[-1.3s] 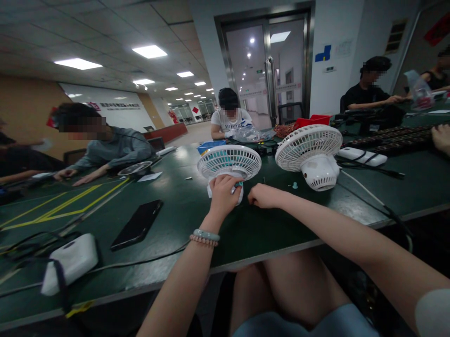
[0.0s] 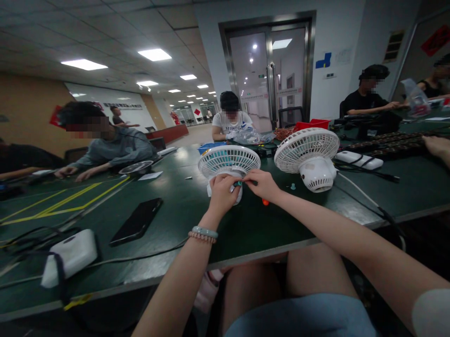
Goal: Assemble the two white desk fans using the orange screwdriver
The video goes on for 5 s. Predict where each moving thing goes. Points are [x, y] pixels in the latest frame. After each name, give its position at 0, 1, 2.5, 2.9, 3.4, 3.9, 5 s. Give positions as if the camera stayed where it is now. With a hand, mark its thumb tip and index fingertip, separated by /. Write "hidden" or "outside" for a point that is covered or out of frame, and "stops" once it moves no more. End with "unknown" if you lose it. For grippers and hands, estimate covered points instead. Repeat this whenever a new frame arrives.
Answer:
right hand: [248, 182]/[242, 183] [245, 182]/[239, 174] [244, 183]/[237, 179] [244, 182]/[238, 179] [244, 183]/[238, 179] [246, 188]/[238, 184] [260, 202]/[258, 194]

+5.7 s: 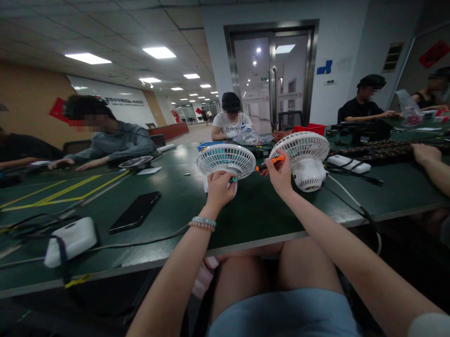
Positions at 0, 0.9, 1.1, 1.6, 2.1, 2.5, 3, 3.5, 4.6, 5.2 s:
right hand: [270, 159]/[275, 147] [265, 164]/[271, 153] [264, 164]/[271, 155] [265, 163]/[272, 157] [267, 161]/[272, 159] [265, 162]/[271, 157] [277, 159]/[268, 158] [272, 159]/[268, 159] [275, 160]/[270, 162] [273, 159]/[272, 168]

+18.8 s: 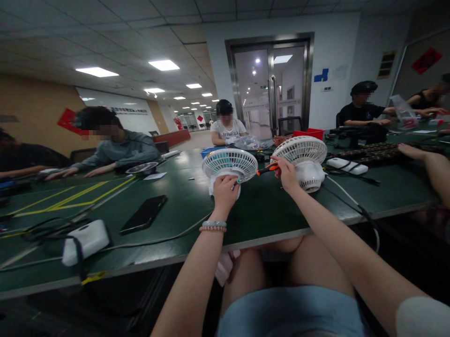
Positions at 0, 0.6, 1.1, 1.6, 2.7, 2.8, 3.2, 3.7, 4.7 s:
orange screwdriver: [265, 169] [265, 170] [266, 169] hidden [267, 185] [265, 189] stops

